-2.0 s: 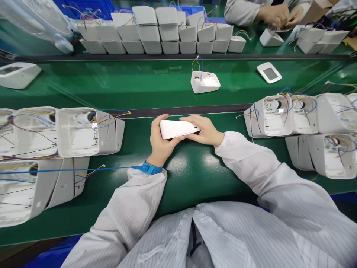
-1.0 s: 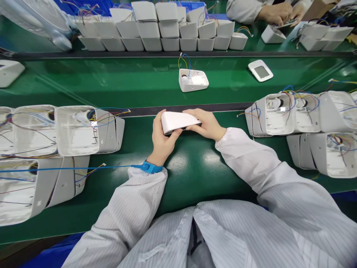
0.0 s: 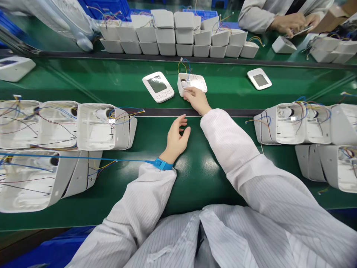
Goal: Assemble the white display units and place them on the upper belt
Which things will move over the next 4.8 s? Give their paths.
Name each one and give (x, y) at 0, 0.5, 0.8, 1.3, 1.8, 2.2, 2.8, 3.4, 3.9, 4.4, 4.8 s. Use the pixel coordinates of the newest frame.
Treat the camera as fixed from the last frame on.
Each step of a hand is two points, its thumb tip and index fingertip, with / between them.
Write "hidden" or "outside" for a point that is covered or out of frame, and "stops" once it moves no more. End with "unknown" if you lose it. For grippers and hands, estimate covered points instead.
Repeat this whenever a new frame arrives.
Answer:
white base housing with wires: (192, 84) (200, 142) (198, 146) (196, 147) (196, 156) stops
white display panel with circuit board: (259, 79) (259, 79) (259, 79) (237, 73) (154, 145) (161, 134) (173, 138) (179, 139) (174, 140) (177, 139) (178, 144)
left hand: (188, 128)/(185, 116) (196, 134)/(198, 125) (196, 135)/(199, 127) (196, 132)/(198, 128) (180, 128)/(184, 120) (157, 124)/(183, 118) (190, 138)/(190, 125) (193, 141)/(194, 130) (193, 141)/(195, 131) (194, 140)/(197, 136) (195, 145)/(198, 139)
right hand: (182, 90)/(183, 89) (205, 126)/(209, 129) (224, 93)/(225, 93) (236, 89)/(242, 78) (200, 129)/(195, 123) (225, 147)/(216, 143) (192, 137)/(190, 132) (195, 134)/(200, 137) (194, 131)/(197, 135) (195, 130)/(197, 133) (195, 135)/(192, 116)

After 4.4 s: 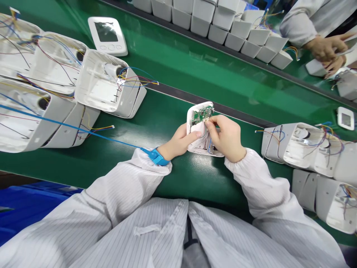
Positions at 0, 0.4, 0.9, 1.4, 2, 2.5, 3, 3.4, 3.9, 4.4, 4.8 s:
white display panel with circuit board: (199, 121) (201, 125) (200, 126) (199, 127) (197, 126) (198, 125) (209, 120) (197, 117) (197, 117) (203, 116) (209, 117)
left hand: (203, 131)/(206, 129) (204, 136)/(207, 132) (202, 134)/(207, 131) (201, 132)/(207, 131) (200, 132)/(205, 129) (200, 131)/(206, 130) (207, 143)/(207, 113) (202, 141)/(199, 104) (198, 143)/(202, 109) (195, 139)/(201, 113) (196, 141)/(204, 116)
right hand: (207, 122)/(207, 126) (207, 126)/(209, 106) (206, 126)/(208, 108) (205, 126)/(208, 107) (205, 127)/(205, 106) (206, 124)/(208, 106) (200, 133)/(199, 138) (214, 125)/(212, 127) (208, 130)/(207, 130) (202, 126)/(200, 127) (203, 126)/(201, 128)

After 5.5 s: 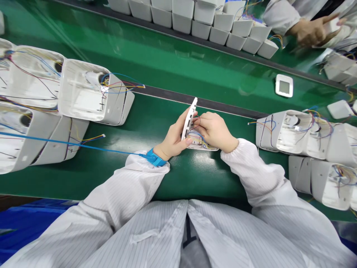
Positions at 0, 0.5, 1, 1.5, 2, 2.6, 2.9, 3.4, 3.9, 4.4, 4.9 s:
white base housing with wires: (200, 142) (200, 142) (200, 142) (200, 142) (200, 142) (204, 142) (204, 143) (204, 143) (192, 122) (196, 125) (194, 120)
white display panel with circuit board: (190, 118) (192, 118) (189, 116) (188, 117) (196, 124) (205, 137) (204, 139) (204, 139) (195, 136) (198, 140) (194, 133)
left hand: (192, 142)/(194, 110) (194, 141)/(196, 110) (190, 137)/(193, 110) (192, 138)/(195, 113) (202, 144)/(198, 110) (200, 150)/(214, 128) (203, 156)/(213, 129) (204, 154)/(209, 123) (195, 125)/(195, 116) (197, 127)/(201, 122) (191, 119)/(193, 118)
right hand: (195, 125)/(193, 128) (196, 125)/(196, 127) (197, 122)/(199, 129) (200, 135)/(198, 136) (201, 129)/(198, 131) (208, 125)/(202, 124) (200, 115)/(197, 113) (203, 112)/(200, 112) (205, 115)/(201, 107) (202, 113)/(205, 118) (197, 117)/(201, 114)

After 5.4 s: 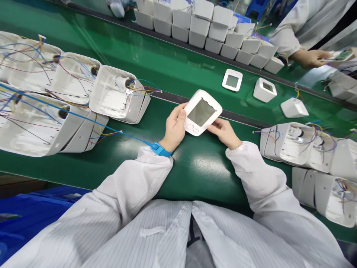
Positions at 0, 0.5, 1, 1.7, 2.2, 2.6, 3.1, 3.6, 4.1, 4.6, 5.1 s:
white base housing with wires: (200, 110) (195, 113) (194, 117) (175, 100) (139, 62) stops
white display panel with circuit board: (201, 112) (195, 124) (195, 127) (176, 100) (138, 59) stops
white display panel with circuit board: (232, 80) (232, 80) (232, 80) (232, 80) (198, 69) (202, 61) (169, 110) (183, 110) (172, 102) hidden hidden
white base housing with wires: (294, 108) (294, 108) (294, 108) (294, 108) (294, 108) (294, 108) (294, 108) (258, 93) (217, 131) (207, 150) (207, 150)
left hand: (186, 111)/(191, 107) (201, 123)/(186, 100) (203, 126)/(187, 107) (198, 121)/(191, 100) (200, 124)/(203, 124) (203, 128)/(204, 132) (202, 119)/(202, 114) (175, 101)/(198, 109) (178, 106)/(187, 104) (196, 134)/(201, 122) (199, 140)/(203, 126)
right hand: (209, 125)/(204, 116) (207, 128)/(205, 113) (206, 126)/(203, 114) (214, 101)/(210, 108) (194, 84)/(199, 76) (210, 87)/(212, 74) (209, 120)/(206, 120) (246, 95)/(253, 88) (232, 126)/(231, 133) (226, 171)/(221, 160) (207, 134)/(207, 135)

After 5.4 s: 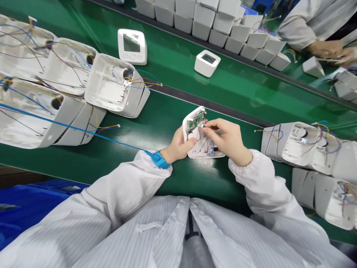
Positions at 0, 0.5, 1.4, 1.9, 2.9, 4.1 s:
left hand: (201, 139)/(203, 123) (200, 142)/(200, 119) (200, 142)/(206, 131) (201, 142)/(205, 137) (201, 140)/(206, 134) (203, 139)/(204, 133)
right hand: (202, 130)/(202, 130) (209, 124)/(206, 124) (204, 129)/(204, 135) (203, 129)/(206, 138) (204, 127)/(207, 135) (207, 128)/(207, 132)

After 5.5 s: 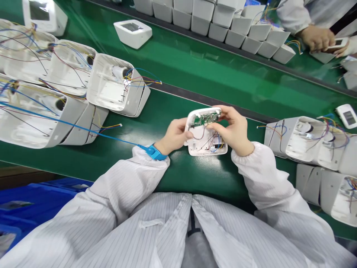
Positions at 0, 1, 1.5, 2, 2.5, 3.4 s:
white display panel with circuit board: (202, 123) (195, 119) (192, 116) (193, 117) (196, 116) (197, 117)
left hand: (191, 132)/(201, 125) (198, 146)/(201, 113) (192, 139)/(201, 117) (193, 139)/(201, 116) (197, 139)/(205, 117) (198, 139)/(204, 117)
right hand: (208, 125)/(213, 108) (204, 131)/(204, 132) (202, 126)/(200, 125) (202, 127)/(199, 126) (204, 126)/(202, 129) (206, 149)/(207, 146)

